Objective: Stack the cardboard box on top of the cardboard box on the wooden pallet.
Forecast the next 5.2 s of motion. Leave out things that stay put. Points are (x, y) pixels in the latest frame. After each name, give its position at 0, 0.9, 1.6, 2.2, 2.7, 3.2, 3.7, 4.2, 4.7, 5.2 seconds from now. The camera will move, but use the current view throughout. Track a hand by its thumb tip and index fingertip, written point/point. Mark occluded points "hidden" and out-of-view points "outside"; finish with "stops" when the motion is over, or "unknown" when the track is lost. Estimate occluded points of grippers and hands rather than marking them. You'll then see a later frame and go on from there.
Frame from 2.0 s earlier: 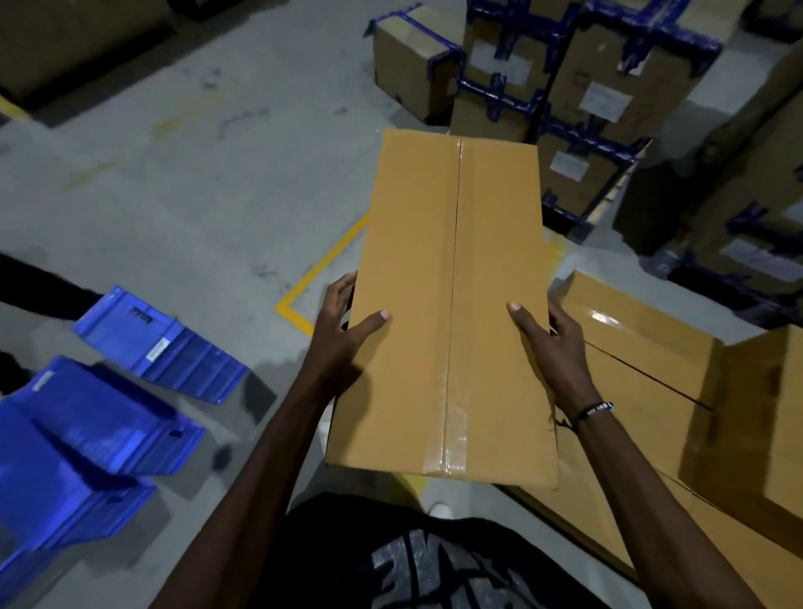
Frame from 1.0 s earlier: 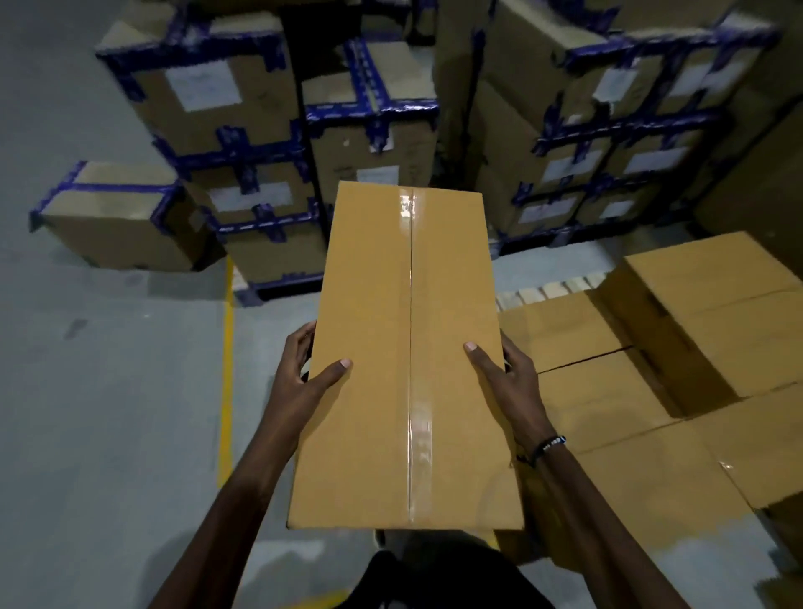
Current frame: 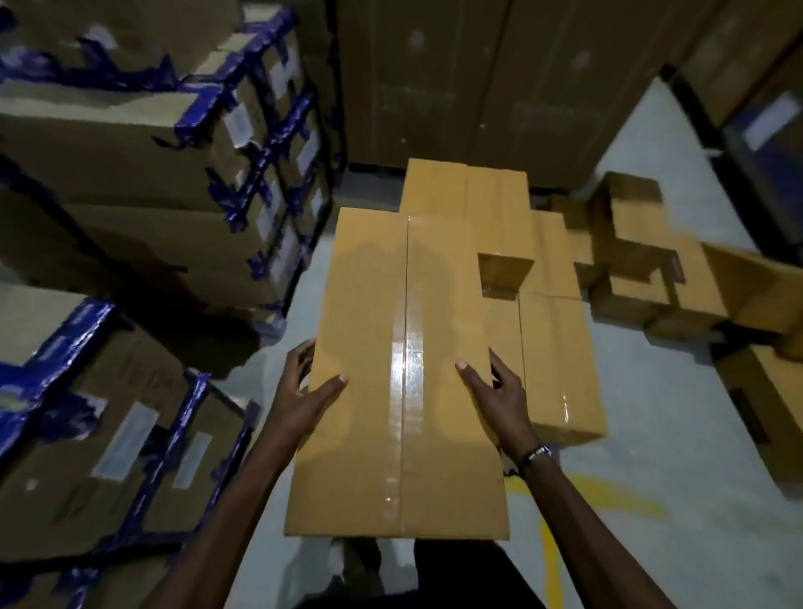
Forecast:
long taped cardboard box: (404, 364) (416, 324) (414, 324) (422, 335) (424, 336) (423, 332) (423, 324) (424, 315) stops
left hand: (344, 379)/(320, 342) (363, 297)/(348, 282) (373, 304)/(361, 290) (389, 322)/(377, 309) (395, 323)/(382, 309) (395, 322)/(382, 309) (388, 344)/(379, 328) (375, 364)/(372, 358) (372, 376)/(370, 367) (373, 377)/(371, 366)
right hand: (461, 362)/(484, 340) (439, 298)/(465, 292) (429, 296)/(449, 290) (444, 318)/(457, 307) (447, 318)/(462, 309) (446, 317)/(463, 310) (448, 342)/(463, 331) (454, 374)/(456, 370) (454, 383)/(460, 377) (454, 382)/(459, 377)

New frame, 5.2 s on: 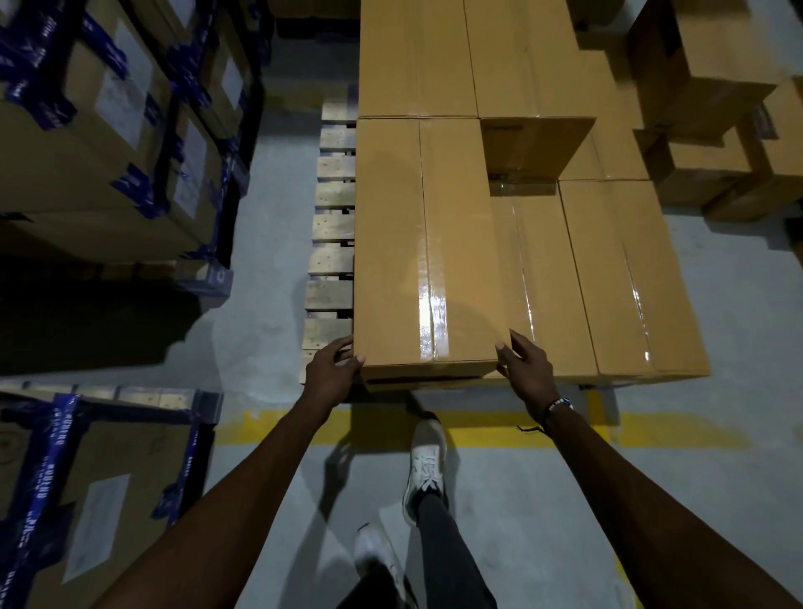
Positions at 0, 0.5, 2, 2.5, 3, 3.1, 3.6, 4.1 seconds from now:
long taped cardboard box: (427, 232) (404, 230) stops
left hand: (360, 358)/(355, 339) (376, 336)/(357, 311) unknown
right hand: (499, 345)/(503, 332) (518, 326)/(532, 314) unknown

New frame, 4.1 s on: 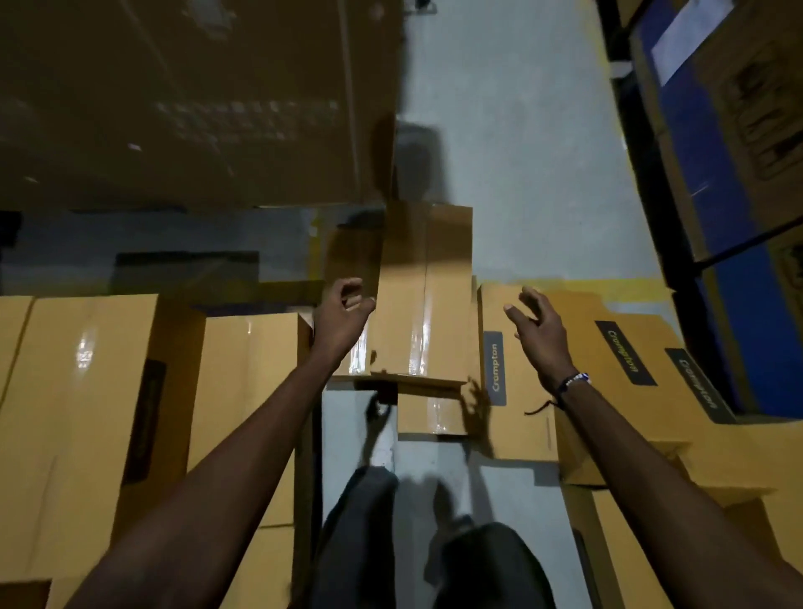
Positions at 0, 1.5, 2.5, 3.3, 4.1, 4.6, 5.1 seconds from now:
long taped cardboard box: (425, 291) (433, 267) outside hidden hidden hidden outside
left hand: (371, 300)/(361, 282) (382, 280)/(358, 260) unknown
right hand: (508, 307)/(523, 288) (483, 253)/(493, 239) outside unknown

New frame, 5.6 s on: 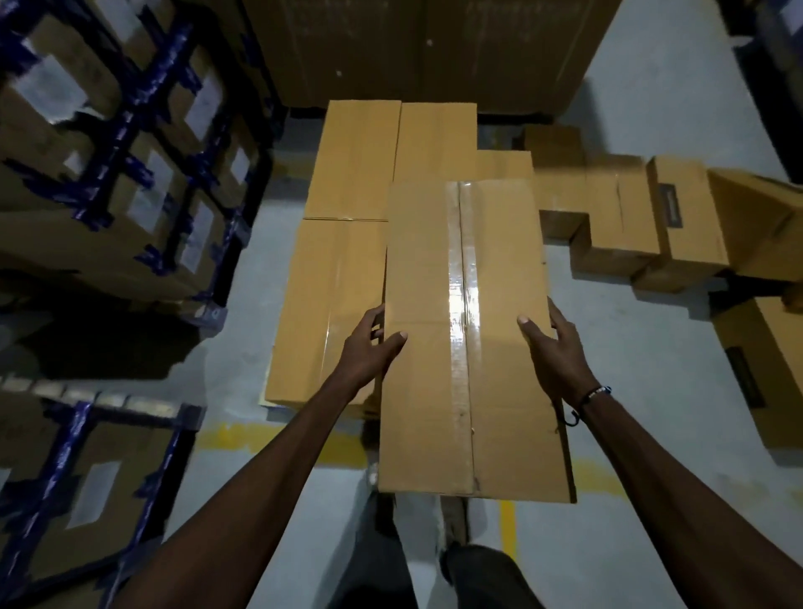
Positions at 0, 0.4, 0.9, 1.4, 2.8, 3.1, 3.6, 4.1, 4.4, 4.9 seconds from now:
long taped cardboard box: (467, 326) (452, 320) (440, 328) (438, 328) (434, 310) (434, 309) (434, 309) (418, 298) stops
left hand: (404, 330)/(388, 305) (393, 311)/(377, 290) (395, 320)/(380, 300) (396, 322)/(381, 301) (377, 410)/(377, 372) (375, 407)/(376, 372) (373, 407)/(376, 373) (399, 406)/(380, 361) (455, 434)/(432, 374) (799, 496)/(752, 413)
right hand: (522, 317)/(537, 298) (480, 299)/(503, 286) (470, 310)/(487, 297) (467, 311)/(484, 300) (462, 382)/(476, 373) (462, 382)/(476, 373) (463, 382)/(479, 374) (507, 376)/(522, 365) (644, 450)/(633, 426) outside

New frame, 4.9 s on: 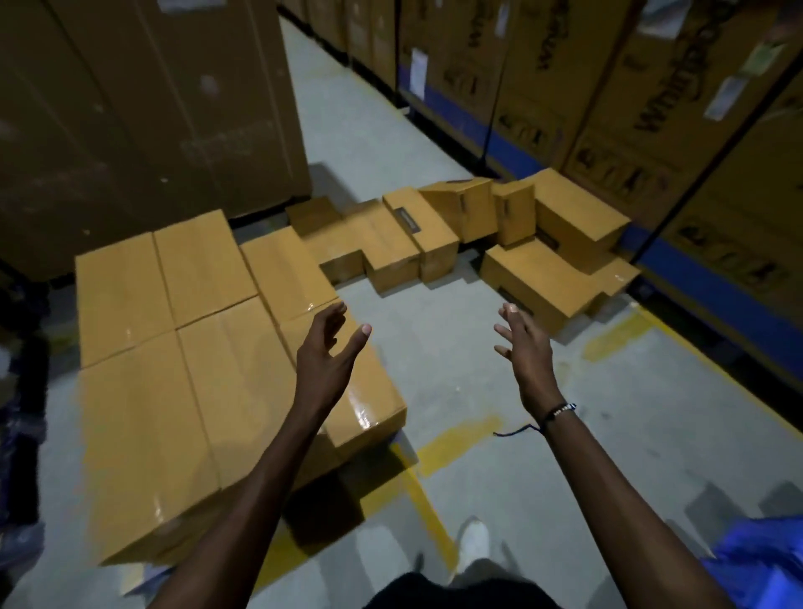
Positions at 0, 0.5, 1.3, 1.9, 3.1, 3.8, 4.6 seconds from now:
left hand: (367, 329)/(346, 304) (483, 215)/(464, 202) (403, 125)/(390, 119) (374, 102)/(363, 100) (345, 161)/(340, 162) (311, 207)/(305, 209) (313, 232)/(303, 236)
right hand: (510, 309)/(502, 307) (598, 214)/(583, 218) (472, 109)/(466, 118) (430, 89)/(426, 99) (388, 151)/(388, 157) (342, 195)/(342, 200) (336, 220)/(343, 222)

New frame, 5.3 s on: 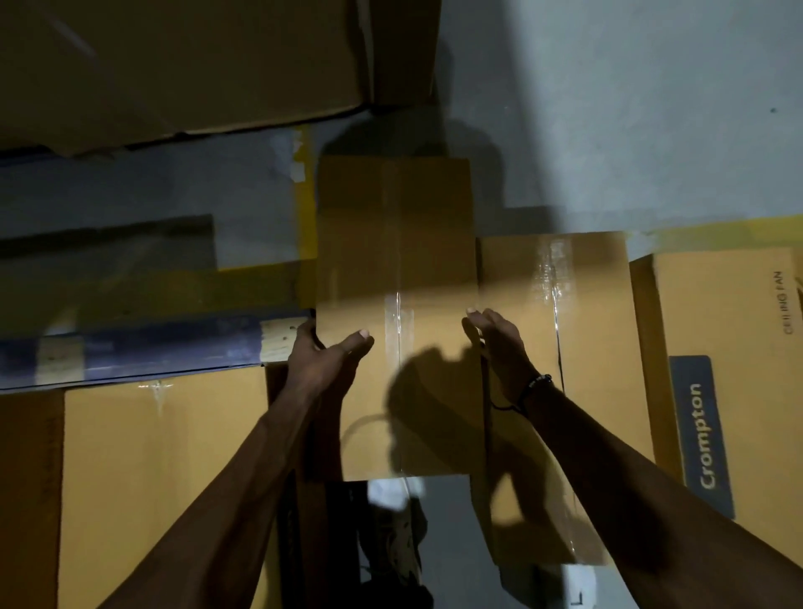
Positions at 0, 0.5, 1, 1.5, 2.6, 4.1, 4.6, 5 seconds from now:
long taped cardboard box: (397, 311) (405, 331) (573, 417) hidden hidden outside outside outside
left hand: (365, 338)/(332, 328) (356, 340)/(304, 322) (439, 525)/(320, 444) unknown
right hand: (465, 311)/(474, 316) (491, 329)/(510, 307) outside unknown

